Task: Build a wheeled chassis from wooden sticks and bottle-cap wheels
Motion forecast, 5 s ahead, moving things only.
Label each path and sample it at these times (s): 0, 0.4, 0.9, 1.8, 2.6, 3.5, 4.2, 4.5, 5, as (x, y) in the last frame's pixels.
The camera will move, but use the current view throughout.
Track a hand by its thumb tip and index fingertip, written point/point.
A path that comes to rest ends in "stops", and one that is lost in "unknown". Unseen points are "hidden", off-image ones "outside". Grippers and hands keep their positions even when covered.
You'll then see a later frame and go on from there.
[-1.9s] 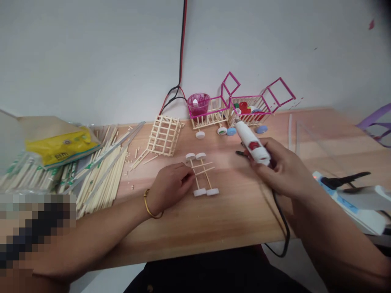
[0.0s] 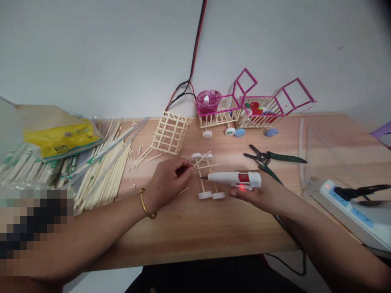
white hot glue gun: (237, 179) (237, 179) (253, 158) (232, 160) stops
wooden crossbar stick: (201, 159) (202, 161) (203, 165) (207, 175) stops
left hand: (191, 169)/(193, 171) (192, 170)/(193, 171) (192, 173)/(194, 175) (198, 180)/(197, 180) (197, 179)/(197, 180) (197, 179)/(197, 179) (196, 176)/(196, 176) (195, 175)/(184, 185) (203, 163)/(180, 180)
right hand: (228, 193)/(231, 192) (228, 193)/(235, 191) (243, 170)/(254, 158) (217, 175)/(215, 176) (217, 175)/(213, 177) (218, 175)/(213, 173) (224, 171)/(218, 168) (229, 164)/(225, 163) (235, 157)/(230, 156)

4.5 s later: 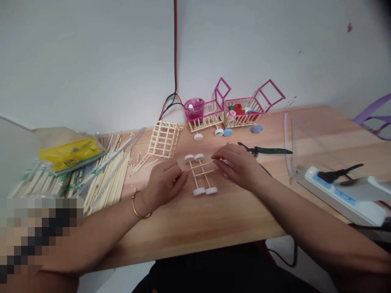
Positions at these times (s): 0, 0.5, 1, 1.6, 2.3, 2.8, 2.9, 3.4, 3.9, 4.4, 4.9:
left hand: (187, 173)/(178, 184) (189, 160)/(171, 178) (187, 175)/(172, 189) (191, 164)/(185, 172) (186, 171)/(184, 173) (184, 170)/(182, 172) (185, 170)/(182, 173) (193, 180)/(187, 181) (201, 199)/(197, 190) (202, 202)/(196, 194) (200, 200)/(194, 197)
right hand: (217, 161)/(213, 160) (221, 154)/(217, 154) (219, 158)/(214, 157) (212, 162)/(208, 162) (221, 153)/(214, 151) (220, 153)/(213, 151) (219, 154)/(213, 152) (216, 157)/(210, 155) (216, 157)/(211, 157) (212, 170)/(210, 168) (211, 198)/(209, 189)

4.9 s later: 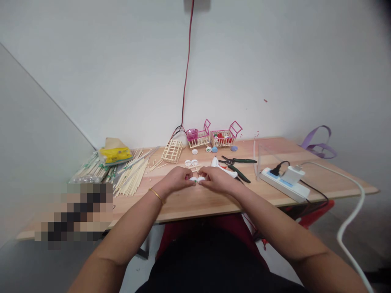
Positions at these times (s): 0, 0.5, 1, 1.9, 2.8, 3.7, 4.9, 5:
left hand: (194, 183)/(190, 182) (194, 183)/(190, 182) (193, 179)/(190, 180) (187, 170)/(187, 172) (186, 165)/(188, 165) (189, 169)/(190, 168) stops
right hand: (201, 182)/(200, 177) (202, 181)/(203, 181) (202, 182)/(202, 179) (203, 162)/(202, 162) stops

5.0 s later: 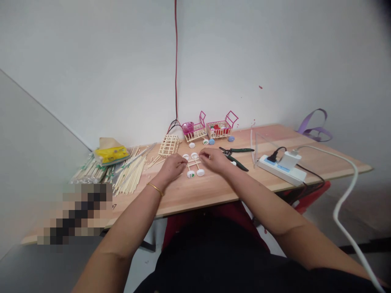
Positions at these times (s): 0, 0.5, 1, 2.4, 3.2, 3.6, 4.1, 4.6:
left hand: (185, 164)/(188, 164) (185, 166)/(188, 166) (186, 166)/(189, 167) (184, 161)/(184, 162) (183, 157)/(186, 157) (184, 158)/(186, 160) (186, 158)/(179, 167) (183, 156)/(180, 164)

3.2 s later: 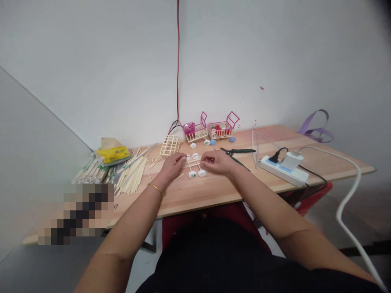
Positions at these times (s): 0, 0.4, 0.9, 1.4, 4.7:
left hand: (185, 158)/(188, 158) (186, 158)/(188, 161) (188, 159)/(180, 167) (184, 157)/(182, 164) (175, 157)/(167, 145)
right hand: (203, 163)/(203, 164) (203, 161)/(204, 164) (202, 161)/(203, 165) (202, 162)/(203, 165) (204, 155)/(203, 159)

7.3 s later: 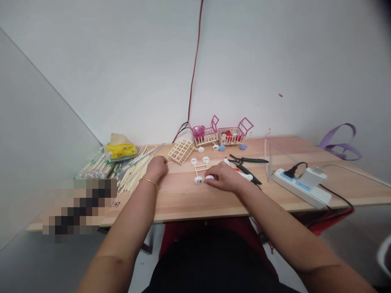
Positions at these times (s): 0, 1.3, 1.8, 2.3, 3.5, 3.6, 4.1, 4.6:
left hand: (164, 166)/(167, 165) (194, 170)/(192, 165) (197, 171)/(197, 160) (198, 170)/(197, 162) (176, 150)/(176, 151) (163, 148)/(164, 149) (153, 156)/(154, 157) (158, 154)/(158, 155)
right hand: (206, 180)/(206, 180) (206, 180)/(207, 177) (204, 179)/(203, 177) (202, 179)/(202, 178) (205, 180)/(204, 178) (205, 180)/(204, 179) (206, 174)/(207, 174) (208, 171)/(208, 174)

